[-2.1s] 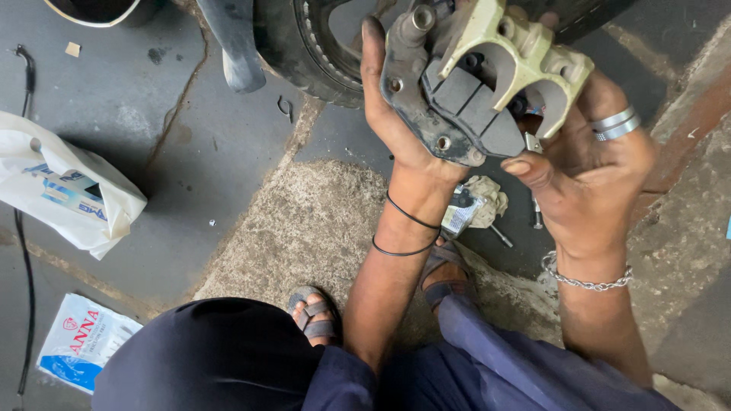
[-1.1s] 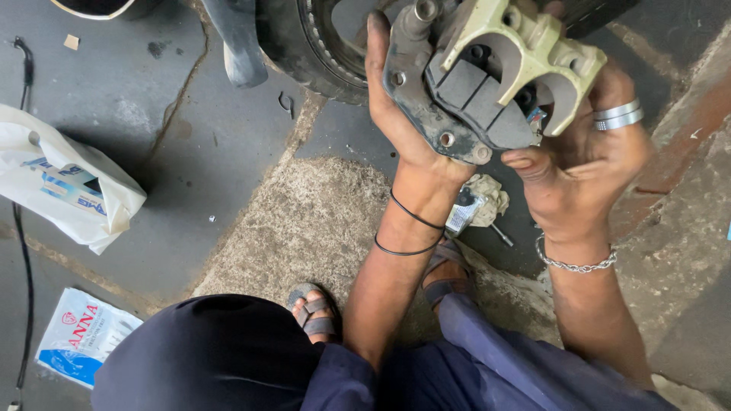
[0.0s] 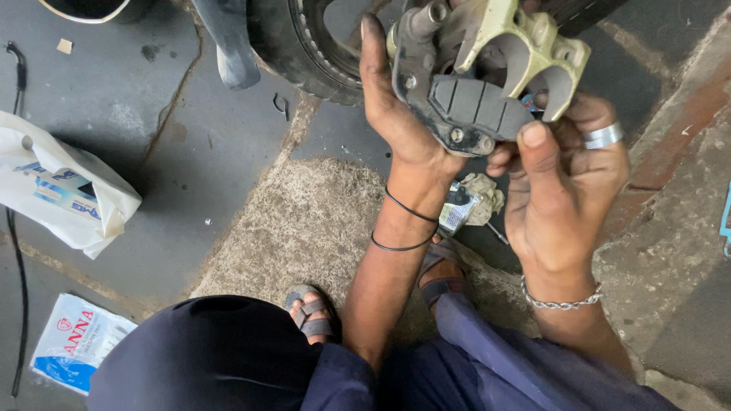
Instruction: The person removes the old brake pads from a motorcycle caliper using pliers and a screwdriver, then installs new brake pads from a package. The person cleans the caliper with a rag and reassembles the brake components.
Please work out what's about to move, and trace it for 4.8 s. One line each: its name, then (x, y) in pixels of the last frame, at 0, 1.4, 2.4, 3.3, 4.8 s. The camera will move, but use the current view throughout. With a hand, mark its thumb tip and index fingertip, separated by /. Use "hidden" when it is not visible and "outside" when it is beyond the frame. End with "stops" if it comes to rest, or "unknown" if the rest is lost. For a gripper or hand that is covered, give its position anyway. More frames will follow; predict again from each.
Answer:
grey grooved brake pad: (480, 106) (472, 93) (490, 88) (467, 89) (473, 90)
left hand: (365, 43)/(433, 26) (360, 43)/(424, 15) (372, 49)/(440, 26) (366, 49)/(426, 13) (372, 58)/(421, 24)
right hand: (535, 129)/(540, 120) (502, 135)/(552, 123) (534, 130)/(555, 105) (508, 137)/(564, 105) (449, 197)/(455, 180)

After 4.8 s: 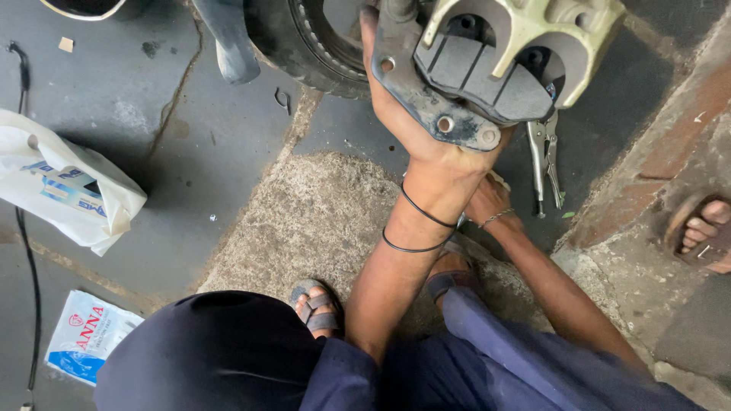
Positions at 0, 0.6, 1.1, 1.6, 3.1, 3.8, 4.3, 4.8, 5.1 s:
gold brake caliper with bracket: (505, 40) (509, 31) (507, 26) (508, 23) (508, 22) (497, 35) (502, 32) (489, 44) (463, 73)
grey grooved brake pad: (482, 78) (489, 67) (478, 59) (452, 58) hidden hidden hidden hidden hidden
black brake pad with printed backing: hidden (628, 157) (584, 119) (534, 80) (493, 73) (488, 65) (494, 58) (479, 74) (453, 101)
left hand: (377, 47)/(428, 9) (381, 43)/outside (380, 38)/(429, 2) (380, 36)/(429, 3) (379, 34)/outside (373, 30)/outside (377, 30)/outside (376, 21)/outside (360, 15)/outside
right hand: (455, 190)/(461, 173) (622, 193)/(635, 143) (584, 172)/(611, 96) (539, 142)/(637, 53) (504, 135)/(586, 107) (501, 147)/outside (523, 130)/outside (486, 135)/outside (455, 149)/(529, 35)

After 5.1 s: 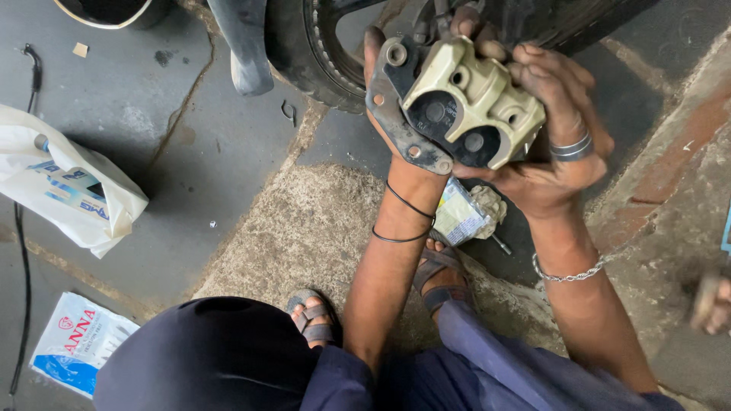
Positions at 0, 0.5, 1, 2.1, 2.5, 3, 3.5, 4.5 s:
gold brake caliper with bracket: (463, 100) (454, 106) (543, 58) (528, 66) (512, 58) (520, 62) (520, 58) (554, 43)
black brake pad with printed backing: (452, 126) (447, 136) hidden hidden hidden (506, 85) (502, 86) (553, 37)
left hand: (368, 42)/(463, 35) (362, 35)/(459, 46) (451, 40)/(493, 10) (440, 32)/(473, 23) (546, 107)/(465, 25) (477, 104)/(455, 35) (481, 120)/(471, 65) (473, 89)/(474, 49)
right hand: (453, 170)/(524, 71) (454, 165)/(519, 82) (629, 89)/(591, 56) (532, 100)/(503, 75) (553, 114)/(559, 82) (492, 153)/(612, 43) (489, 156)/(599, 40) (565, 121)/(615, 31)

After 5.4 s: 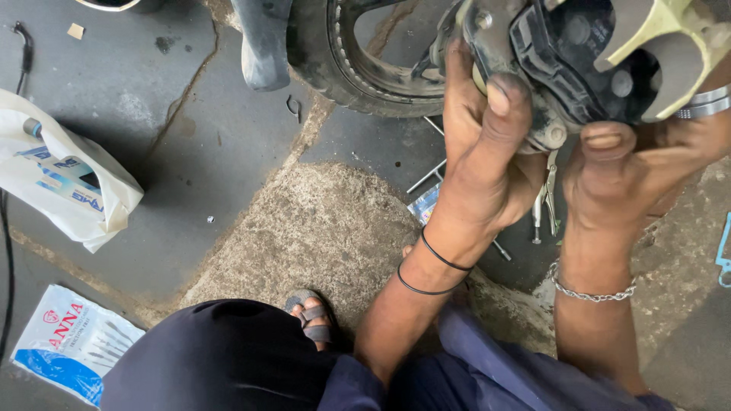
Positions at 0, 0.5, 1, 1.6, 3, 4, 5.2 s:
gold brake caliper with bracket: (594, 51) (567, 59) (543, 63) (544, 64) (550, 64) (538, 73) (507, 60)
black brake pad with printed backing: (596, 59) (583, 70) (571, 70) (562, 77) (548, 87) (534, 95) (515, 62)
left hand: (508, 102)/(495, 46) (547, 141)/(475, 35) (554, 165)/(466, 33) (528, 171)/(461, 33) (536, 125)/(487, 51) (473, 134)/(488, 61) (515, 109)/(458, 47)
right hand: (598, 143)/(639, 59) (568, 128)/(644, 38) (544, 110)/(616, 36) (557, 130)/(632, 52) (589, 128)/(634, 33) (570, 156)/(621, 49) (516, 104)/(538, 34)

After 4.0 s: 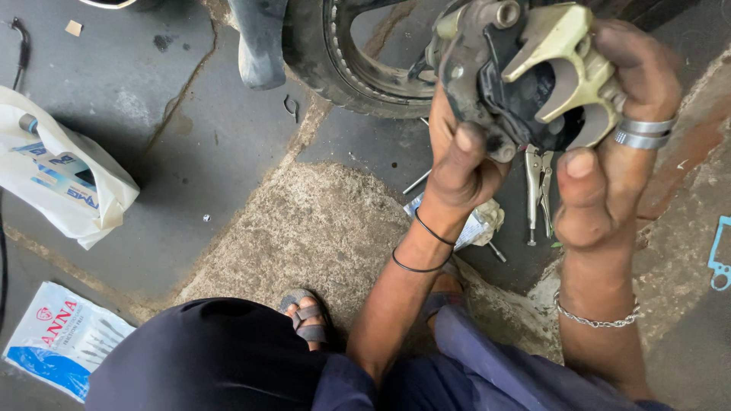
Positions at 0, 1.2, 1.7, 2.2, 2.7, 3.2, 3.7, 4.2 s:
gold brake caliper with bracket: (531, 74) (501, 62) (469, 75) (443, 65) (452, 40) (460, 37) (460, 37) hidden
black brake pad with printed backing: (528, 97) (510, 65) (486, 77) (468, 87) (455, 93) hidden hidden hidden
left hand: (468, 135)/(484, 63) (510, 111)/(454, 49) (493, 113)/(418, 31) (452, 111)/(404, 22) (365, 81)/(371, 62) (258, 96)/(262, 89) (164, 133)/(178, 125) (117, 154)/(101, 160)
right hand: (563, 158)/(614, 52) (511, 106)/(534, 37) (527, 77)/(484, 45) (504, 30)/(471, 21) (495, 62)/(460, 42) (256, 133)/(248, 132) (236, 112)/(243, 110) outside

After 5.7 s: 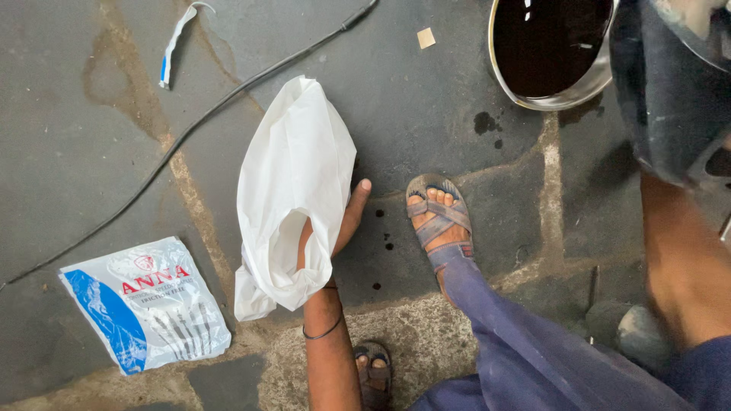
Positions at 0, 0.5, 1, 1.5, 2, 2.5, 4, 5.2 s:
gold brake caliper with bracket: hidden hidden hidden hidden hidden hidden (728, 404) outside
small metal caliper pins: hidden hidden hidden hidden hidden (581, 194) (579, 392) outside
left hand: (367, 186)/(338, 161) (361, 189)/(335, 165) (365, 187)/(349, 168) (363, 166)/(342, 156) (370, 169)/(357, 152) (418, 239)/(428, 217) outside outside
right hand: (647, 128)/(649, 135) (673, 139)/(673, 144) (693, 131)/(691, 135) (681, 105)/(679, 109) (652, 118)/(648, 122) (591, 189)/(584, 184) (591, 395)/(593, 383) outside

